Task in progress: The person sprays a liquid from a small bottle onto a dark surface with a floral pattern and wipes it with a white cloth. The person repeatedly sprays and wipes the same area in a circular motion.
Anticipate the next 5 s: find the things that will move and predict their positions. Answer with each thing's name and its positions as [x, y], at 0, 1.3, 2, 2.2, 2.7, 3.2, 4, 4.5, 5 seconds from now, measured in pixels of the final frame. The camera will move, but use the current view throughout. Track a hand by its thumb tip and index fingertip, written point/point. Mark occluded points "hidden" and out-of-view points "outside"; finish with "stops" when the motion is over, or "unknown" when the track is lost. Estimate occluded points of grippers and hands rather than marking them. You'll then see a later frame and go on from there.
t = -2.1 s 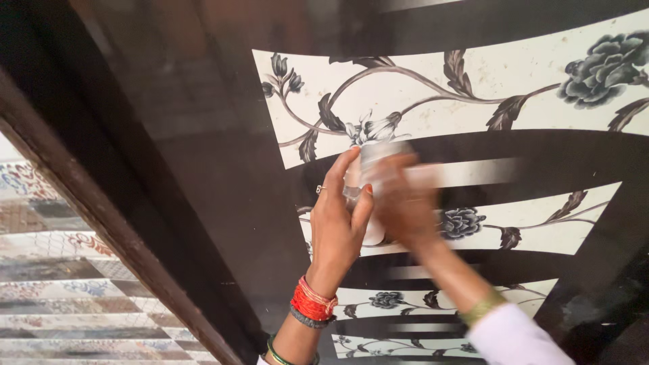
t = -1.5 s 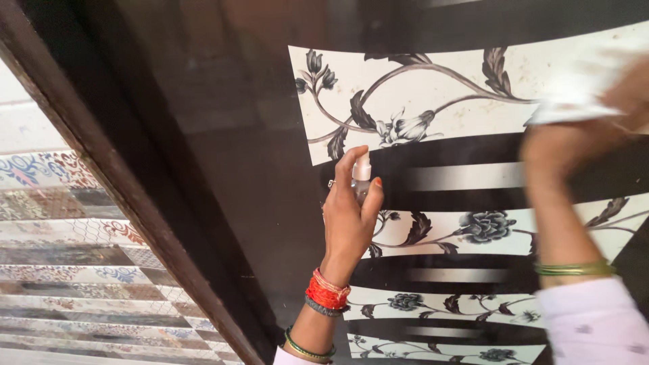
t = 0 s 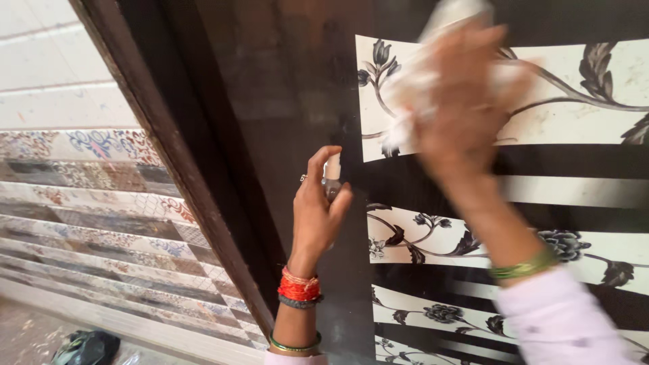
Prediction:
small clear spray bottle: [331, 182] [250, 208] [309, 192] [332, 183] [446, 192] [465, 211] [493, 221] [527, 231] [530, 227]
white cloth: [436, 76] [286, 133] [350, 89] [367, 176] [546, 66] [396, 193] [535, 157] [495, 282] outside
left hand: [346, 185]/[333, 145] [260, 209]/[251, 176] [322, 198]/[315, 155] [343, 191]/[336, 146] [459, 191]/[451, 146] [482, 211]/[469, 165] [508, 221]/[501, 180] [541, 231]/[534, 185] [543, 231]/[536, 186]
right hand: [415, 102]/[453, 47] [282, 163]/[273, 125] [338, 113]/[339, 71] [361, 175]/[346, 144] [498, 102]/[546, 34] [424, 211]/[398, 186] [530, 186]/[538, 153] [491, 264]/[490, 230] [648, 228]/outside

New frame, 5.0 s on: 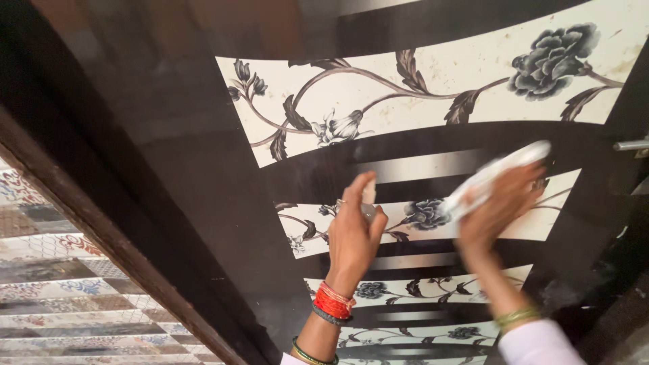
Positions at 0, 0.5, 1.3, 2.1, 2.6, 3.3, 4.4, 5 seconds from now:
small clear spray bottle: [367, 209] [338, 204] [287, 199] [209, 210] [182, 219] [159, 236] [201, 200] [237, 193]
white cloth: [492, 177] [469, 121] [422, 135] [250, 106] [261, 188] [219, 213] [258, 267] [416, 110]
left hand: [377, 210]/[365, 175] [348, 204]/[338, 171] [297, 201]/[284, 165] [222, 210]/[201, 178] [194, 218]/[174, 188] [173, 235]/[155, 205] [214, 197]/[194, 165] [251, 191]/[226, 156]
right hand: [467, 189]/[503, 164] [447, 132]/[485, 86] [391, 150]/[433, 106] [244, 137]/[237, 92] [273, 197]/[250, 184] [233, 218]/[205, 192] [246, 264]/[227, 237] [383, 122]/[449, 84]

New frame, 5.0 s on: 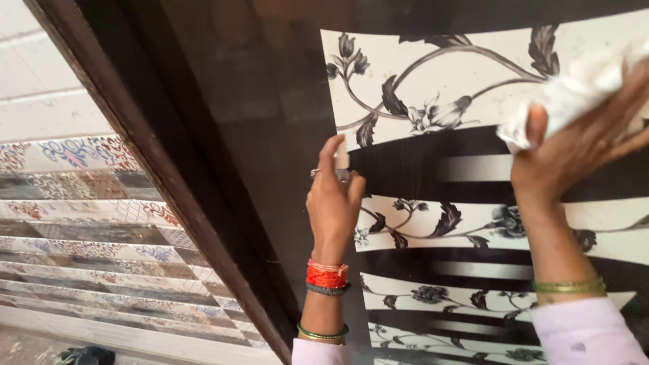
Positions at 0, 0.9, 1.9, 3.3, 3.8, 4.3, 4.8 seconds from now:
small clear spray bottle: [342, 175] [433, 191] [436, 196] outside outside [632, 155] [522, 173]
white cloth: [573, 99] [520, 201] [532, 131] outside outside outside [518, 113]
left hand: [355, 175]/[336, 136] [441, 192]/[437, 150] [448, 194]/[438, 160] outside outside [644, 157]/outside [532, 181]/[535, 128]
right hand: [527, 111]/[626, 70] [493, 208]/[552, 179] [521, 144]/[568, 91] outside outside [623, 155]/[648, 94] [500, 143]/[514, 96]

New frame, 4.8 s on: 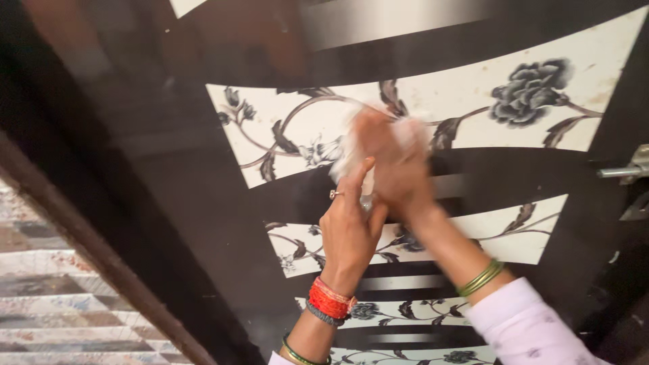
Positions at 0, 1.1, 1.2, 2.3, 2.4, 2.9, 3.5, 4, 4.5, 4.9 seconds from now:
small clear spray bottle: [366, 199] [272, 217] [275, 223] [218, 229] [215, 230] [211, 227] [264, 221] [357, 228] [352, 230] [337, 225]
white cloth: [380, 142] [402, 139] [373, 106] [287, 180] [266, 146] [310, 274] [315, 278] [353, 187] [473, 188] [473, 99]
left hand: [378, 204]/[367, 162] [283, 217]/[267, 183] [286, 221]/[271, 188] [231, 230]/[216, 196] [228, 232]/[212, 197] [222, 229]/[206, 194] [274, 214]/[263, 187] [363, 235]/[358, 195] [362, 228]/[356, 197] [350, 220]/[334, 192]
right hand: [375, 166]/[370, 129] [380, 156]/[424, 113] [345, 133]/[386, 83] [282, 195]/[265, 163] [255, 162]/[252, 116] [325, 259]/[286, 267] [322, 278]/[291, 273] [359, 220]/[359, 192] [431, 198]/[457, 165] [446, 115]/[482, 69]

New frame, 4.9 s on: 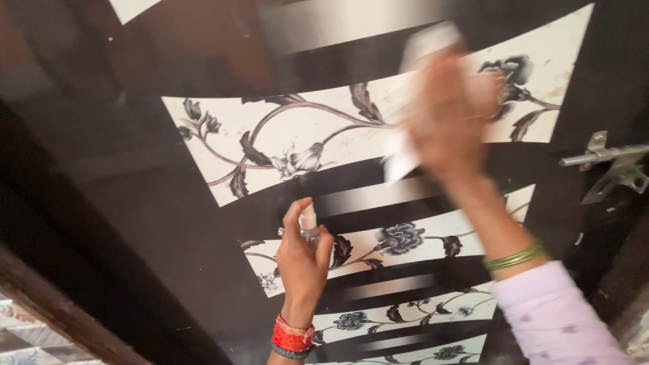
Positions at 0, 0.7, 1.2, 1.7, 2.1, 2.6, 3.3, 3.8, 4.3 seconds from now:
small clear spray bottle: [310, 234] [491, 178] [494, 203] [404, 272] [392, 265] [393, 274] [389, 271] [394, 275] [386, 286]
white cloth: [431, 96] outside [484, 179] [451, 226] [430, 258] [536, 239] [523, 222] [500, 250] [381, 273]
left hand: [323, 228]/[304, 200] [499, 176]/[502, 137] [494, 209]/[500, 166] [412, 271]/[409, 242] [400, 260]/[394, 236] [401, 273]/[396, 247] [395, 272]/[392, 247] [401, 278]/[398, 252] [391, 287]/[385, 261]
right hand: [407, 114]/[437, 66] [625, 62]/outside [472, 189]/[480, 157] [443, 236]/[464, 209] [426, 251]/[453, 229] [505, 236]/[556, 237] [495, 223]/[544, 221] [470, 255]/[510, 249] [403, 270]/[421, 253]

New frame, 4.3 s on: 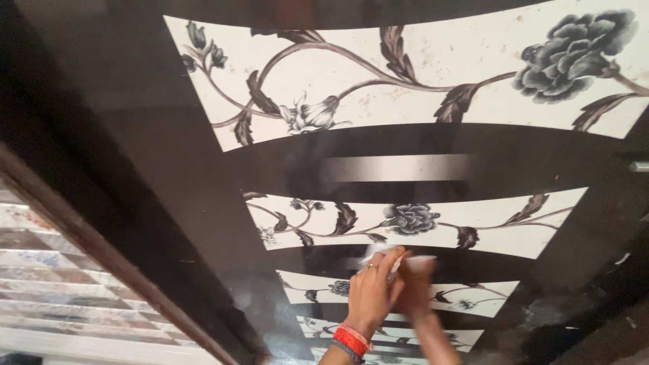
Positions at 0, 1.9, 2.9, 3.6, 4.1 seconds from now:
small clear spray bottle: [392, 275] [228, 202] [203, 199] [153, 209] [109, 216]
white cloth: [390, 259] [246, 190] [373, 219] [261, 170] [249, 270]
left hand: [398, 277]/[397, 248] [243, 204]/[226, 160] [215, 202]/[199, 157] [170, 209]/[146, 168] [128, 212]/[94, 177]
right hand: [415, 260]/[439, 246] [274, 206]/[276, 170] [373, 233]/[365, 199] [260, 175]/[234, 147] [259, 252]/[222, 251]

